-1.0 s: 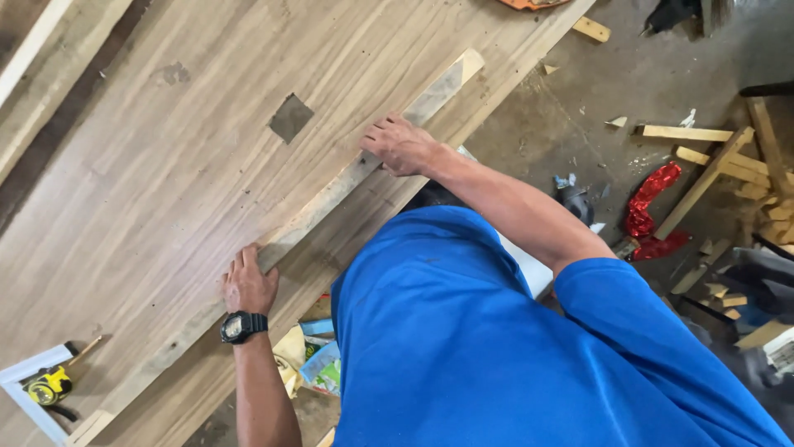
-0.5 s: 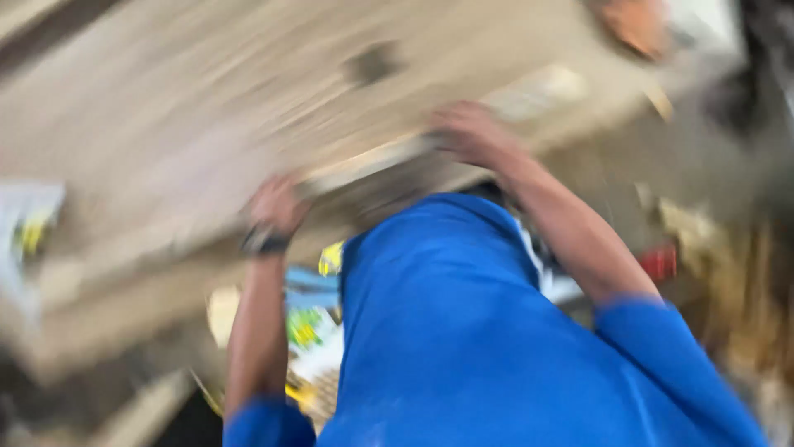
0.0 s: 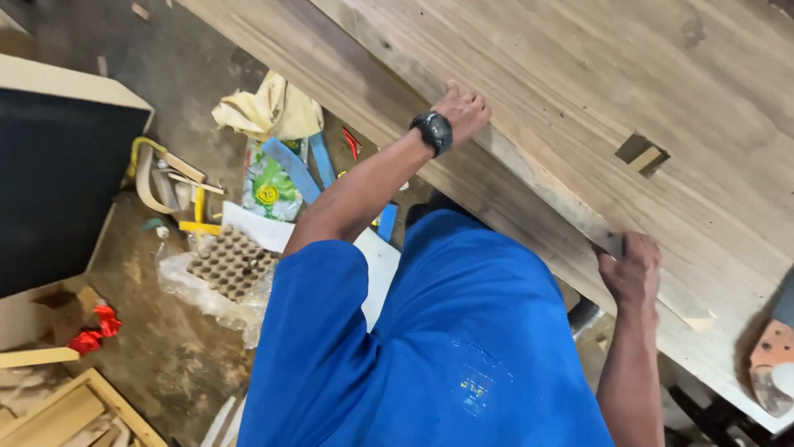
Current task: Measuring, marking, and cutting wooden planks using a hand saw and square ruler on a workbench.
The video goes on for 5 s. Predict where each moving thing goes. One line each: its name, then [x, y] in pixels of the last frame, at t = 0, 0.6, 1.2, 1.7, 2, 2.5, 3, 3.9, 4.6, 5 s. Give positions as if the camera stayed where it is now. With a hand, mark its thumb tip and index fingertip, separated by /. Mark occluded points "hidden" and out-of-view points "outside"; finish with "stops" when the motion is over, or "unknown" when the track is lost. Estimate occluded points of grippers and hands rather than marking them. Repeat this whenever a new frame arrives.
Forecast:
long wooden plank: [478, 134] [477, 128] [446, 125] [445, 126] [448, 127] [460, 139] [463, 134] [463, 134] [466, 141] [475, 147]
orange pencil: outside outside outside outside outside outside outside [671, 363] [779, 395] [776, 396]
left hand: [475, 115]/[484, 109] [468, 119]/[477, 116] [440, 104]/[456, 96] [436, 102]/[452, 93] [436, 104]/[452, 94] [440, 109]/[461, 84] outside [632, 307]/[643, 285] [642, 286]/[662, 266] [649, 292]/[670, 271]
right hand: [598, 250]/[617, 240] [595, 250]/[615, 235] [615, 268]/[638, 250] [615, 267]/[640, 249] [616, 267]/[641, 249] [608, 266]/[634, 249] [627, 288]/[629, 274] [642, 351]/[630, 332] [716, 369]/[731, 366] [715, 373]/[730, 369]

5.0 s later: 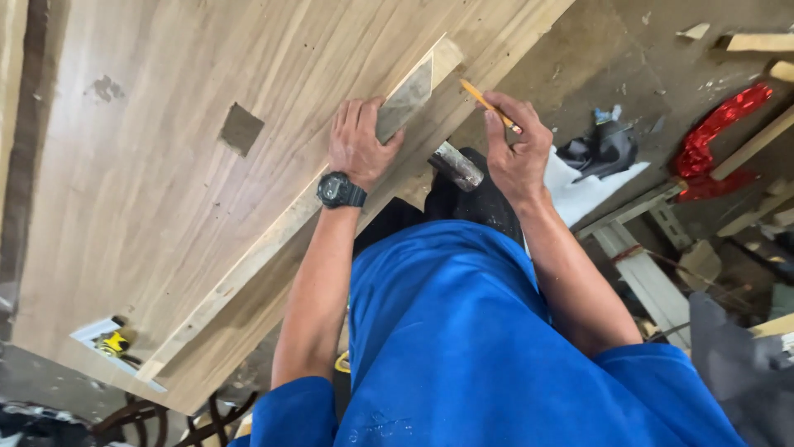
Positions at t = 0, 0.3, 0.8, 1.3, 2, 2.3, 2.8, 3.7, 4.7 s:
long wooden plank: [298, 214] [300, 212] [300, 212] [299, 215] [299, 213] [295, 222] [215, 314] [205, 303] [209, 298]
orange pencil: [490, 107] [492, 115] [450, 88] [446, 83] [454, 150] [485, 188] [319, 282] [163, 412] [160, 393]
left hand: [408, 127]/[381, 101] [411, 128]/[383, 103] [400, 125]/[383, 103] [399, 125]/[382, 102] [404, 127]/[385, 102] [415, 127]/[395, 96] [353, 241]/[346, 231] [181, 376]/[176, 379] [175, 362]/[174, 358]
right hand: [491, 111]/[485, 95] [492, 116]/[486, 101] [454, 101]/[452, 79] [449, 95]/[448, 74] [453, 143]/[452, 129] [494, 177]/[496, 162] [335, 246]/[340, 245] [224, 315]/[205, 314] [227, 310]/[204, 306]

